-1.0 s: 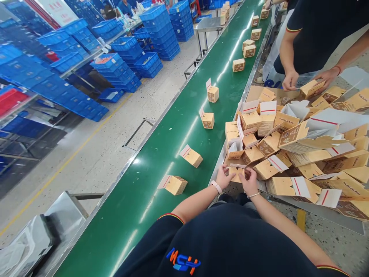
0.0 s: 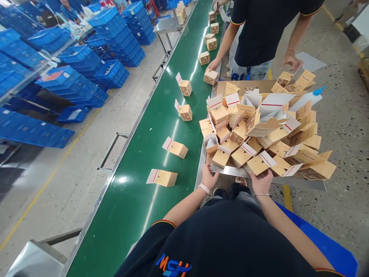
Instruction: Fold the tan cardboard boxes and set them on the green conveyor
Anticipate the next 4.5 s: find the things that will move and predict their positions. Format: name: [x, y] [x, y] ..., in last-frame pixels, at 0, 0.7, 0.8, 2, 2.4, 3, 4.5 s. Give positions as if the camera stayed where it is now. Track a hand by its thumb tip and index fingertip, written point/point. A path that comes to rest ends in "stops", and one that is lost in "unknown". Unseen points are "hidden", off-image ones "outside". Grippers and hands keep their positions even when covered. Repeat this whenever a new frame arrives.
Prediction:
tan cardboard box: [212, 145] [202, 145] [196, 152] [188, 177] [189, 175] [191, 167] [204, 150]
left hand: [218, 172]/[211, 164] [203, 152]/[204, 152] [197, 162]/[198, 162] [192, 186]/[190, 179] [194, 182]/[195, 180] [193, 171]/[191, 174] [210, 159]/[204, 146]

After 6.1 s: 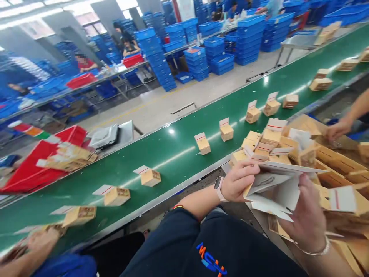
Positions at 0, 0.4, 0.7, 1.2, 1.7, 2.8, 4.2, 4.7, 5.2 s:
tan cardboard box: [274, 189] [204, 164] [197, 162] [201, 162] [202, 162] hidden hidden hidden hidden
tan cardboard box: hidden hidden hidden hidden hidden [302, 159] [286, 147] [243, 161] [197, 176]
left hand: [257, 200]/[262, 178] [202, 169]/[203, 158] [197, 171]/[199, 164] [199, 162]/[197, 159] [204, 171]/[204, 158] [279, 176]/[267, 146] [274, 179]/[258, 148] [235, 172]/[244, 158] [191, 185]/[200, 168]
right hand: [271, 205]/[296, 185] [201, 172]/[197, 165] [196, 169]/[194, 163] [200, 162]/[207, 161] [205, 159]/[210, 159] [304, 255]/[287, 243] [282, 160]/[286, 140] unknown

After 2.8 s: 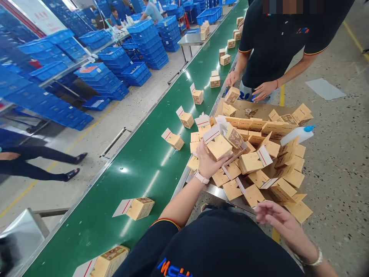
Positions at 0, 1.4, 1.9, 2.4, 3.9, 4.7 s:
tan cardboard box: [232, 135] [220, 129] [195, 164] [159, 215] [168, 170] [172, 182]
left hand: [227, 158]/[205, 139] [222, 166]/[199, 145] [186, 190]/[191, 164] [158, 228]/[161, 199] [167, 176]/[166, 175] [175, 189]/[170, 176]
right hand: [265, 213]/[255, 207] [223, 141]/[217, 124] unknown

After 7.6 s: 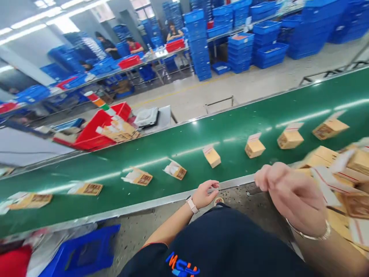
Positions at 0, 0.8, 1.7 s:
tan cardboard box: [212, 156] [189, 162] [202, 160]
left hand: [217, 192]/[220, 185] [192, 177]/[192, 168] [197, 168]/[194, 167]
right hand: [282, 196]/[275, 199] [198, 171]/[195, 165] [209, 165]/[212, 162]

